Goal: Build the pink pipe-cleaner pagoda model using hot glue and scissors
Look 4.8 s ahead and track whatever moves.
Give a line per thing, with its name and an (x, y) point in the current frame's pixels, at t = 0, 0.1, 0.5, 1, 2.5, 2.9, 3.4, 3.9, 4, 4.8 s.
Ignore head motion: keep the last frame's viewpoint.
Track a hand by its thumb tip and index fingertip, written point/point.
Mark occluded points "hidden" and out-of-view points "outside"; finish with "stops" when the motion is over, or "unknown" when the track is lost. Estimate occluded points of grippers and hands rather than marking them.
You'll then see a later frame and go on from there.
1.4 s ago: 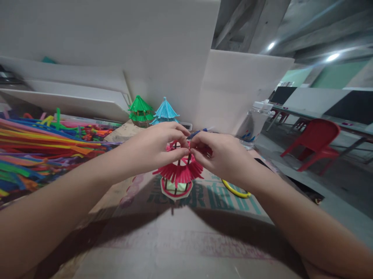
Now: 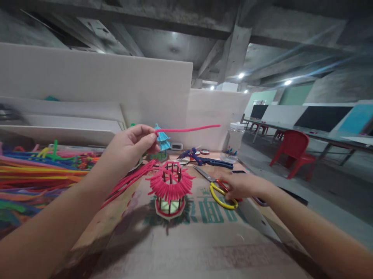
scissors with yellow and orange handles: (218, 188) (218, 188) (214, 186) (199, 176) (207, 178) (201, 181) stops
long pink pipe cleaner: (188, 129) (190, 132) (188, 127) (177, 124) hidden hidden hidden hidden hidden hidden
short pink pipe cleaner piece: hidden hidden hidden hidden (151, 126) (158, 130) (166, 137) hidden hidden hidden
left hand: (159, 135)/(156, 138) (162, 136)/(159, 140) (161, 132)/(158, 139) (161, 133)/(155, 138) (155, 128)/(155, 129) (160, 131)/(163, 135) (171, 140)/(173, 143) (154, 136)/(160, 131) (152, 139)/(160, 142) (177, 174)/(174, 171)

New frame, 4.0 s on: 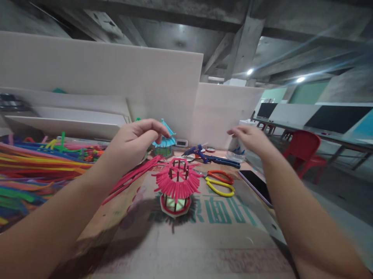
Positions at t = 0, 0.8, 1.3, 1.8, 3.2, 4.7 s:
left hand: (160, 135)/(168, 138) (184, 172)/(181, 169) (183, 181)/(184, 185) (186, 172)/(175, 187) (173, 161)/(169, 162) (185, 182)/(175, 190)
right hand: (232, 131)/(229, 137) (201, 161)/(200, 153) (202, 162)/(201, 153) (202, 162)/(201, 153) (201, 162)/(206, 163) (213, 155)/(215, 159)

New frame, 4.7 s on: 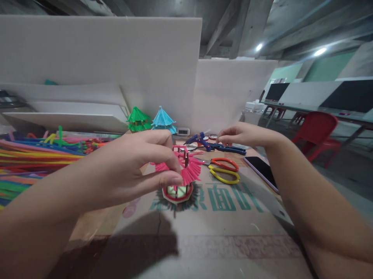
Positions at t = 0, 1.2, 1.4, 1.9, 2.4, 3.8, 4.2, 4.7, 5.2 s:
blue hot glue gun: (198, 139) (198, 139) (198, 139) (198, 139) (198, 139) (222, 120) (217, 127) (215, 127) (222, 117)
left hand: (181, 171)/(171, 181) (176, 147)/(186, 146) (174, 144)/(184, 142) (168, 136)/(178, 135) (168, 134)/(168, 138) (159, 128)/(164, 124) (166, 132)/(172, 132) (185, 141)/(184, 148) (144, 113)/(139, 119)
right hand: (216, 141)/(218, 146) (200, 221)/(210, 220) (187, 219)/(184, 204) (223, 221)/(224, 229) (217, 153)/(215, 153) (208, 135)/(207, 133) (205, 145)/(203, 144) (203, 146)/(200, 146) (210, 130)/(208, 127)

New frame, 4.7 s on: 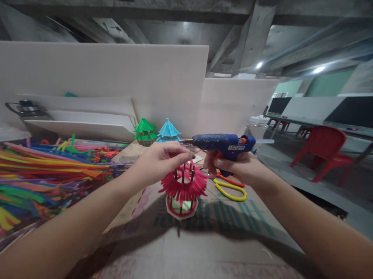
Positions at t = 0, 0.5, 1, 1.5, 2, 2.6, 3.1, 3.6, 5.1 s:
blue hot glue gun: (224, 145) (231, 134) (229, 139) (221, 157) (219, 159) (219, 160) (219, 160) (220, 162) (223, 156)
left hand: (193, 156)/(191, 162) (155, 127)/(149, 132) (179, 159)/(176, 159) (177, 167)/(179, 161) (178, 171)/(179, 168) (178, 170)/(177, 170) (178, 170)/(177, 171) (177, 170)/(177, 171) (176, 171)/(172, 172)
right hand: (211, 162)/(208, 161) (217, 145)/(215, 142) (218, 153)/(212, 153) (214, 169)/(219, 175) (212, 171)/(218, 170) (212, 173)/(210, 166) (211, 176)/(215, 168) (215, 177)/(204, 166) (218, 163)/(225, 165)

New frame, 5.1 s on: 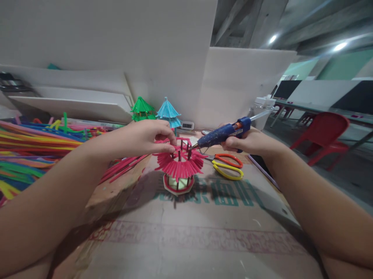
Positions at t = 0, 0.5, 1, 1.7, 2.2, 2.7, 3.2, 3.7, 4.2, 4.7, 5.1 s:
blue hot glue gun: (225, 133) (225, 133) (225, 133) (226, 133) (225, 134) (222, 135) (206, 132) stops
short pink pipe cleaner piece: hidden hidden hidden hidden hidden hidden (169, 120) (181, 128) (191, 130) (194, 125) (194, 128)
left hand: (174, 149)/(170, 151) (175, 149)/(170, 151) (175, 150)/(170, 151) (174, 149)/(170, 151) (174, 149)/(171, 151) (175, 146)/(172, 148) (169, 122)/(176, 119) (179, 126)/(170, 132) (188, 129)/(180, 134) (191, 131)/(188, 129) (187, 127)/(186, 132)
right hand: (219, 142)/(225, 146) (218, 144)/(220, 144) (219, 142)/(228, 147) (219, 142)/(231, 151) (220, 142)/(230, 151) (219, 141)/(221, 150) (203, 137)/(205, 137) (212, 143)/(211, 136) (207, 114)/(211, 118) (203, 125)/(201, 132) (199, 127)/(196, 132)

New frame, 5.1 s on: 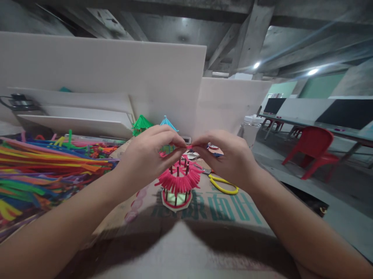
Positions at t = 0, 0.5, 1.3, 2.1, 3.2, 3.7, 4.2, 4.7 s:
short pink pipe cleaner piece: (189, 147) (188, 151) (180, 166) (181, 167) (185, 169) stops
left hand: (184, 147)/(183, 150) (184, 153)/(182, 154) (182, 171)/(178, 164) (179, 170)/(173, 166) (181, 163)/(183, 162) (182, 165)/(180, 167) stops
right hand: (194, 147)/(191, 150) (193, 150)/(191, 156) (185, 160)/(183, 165) (187, 162)/(184, 168) (187, 173)/(182, 177) stops

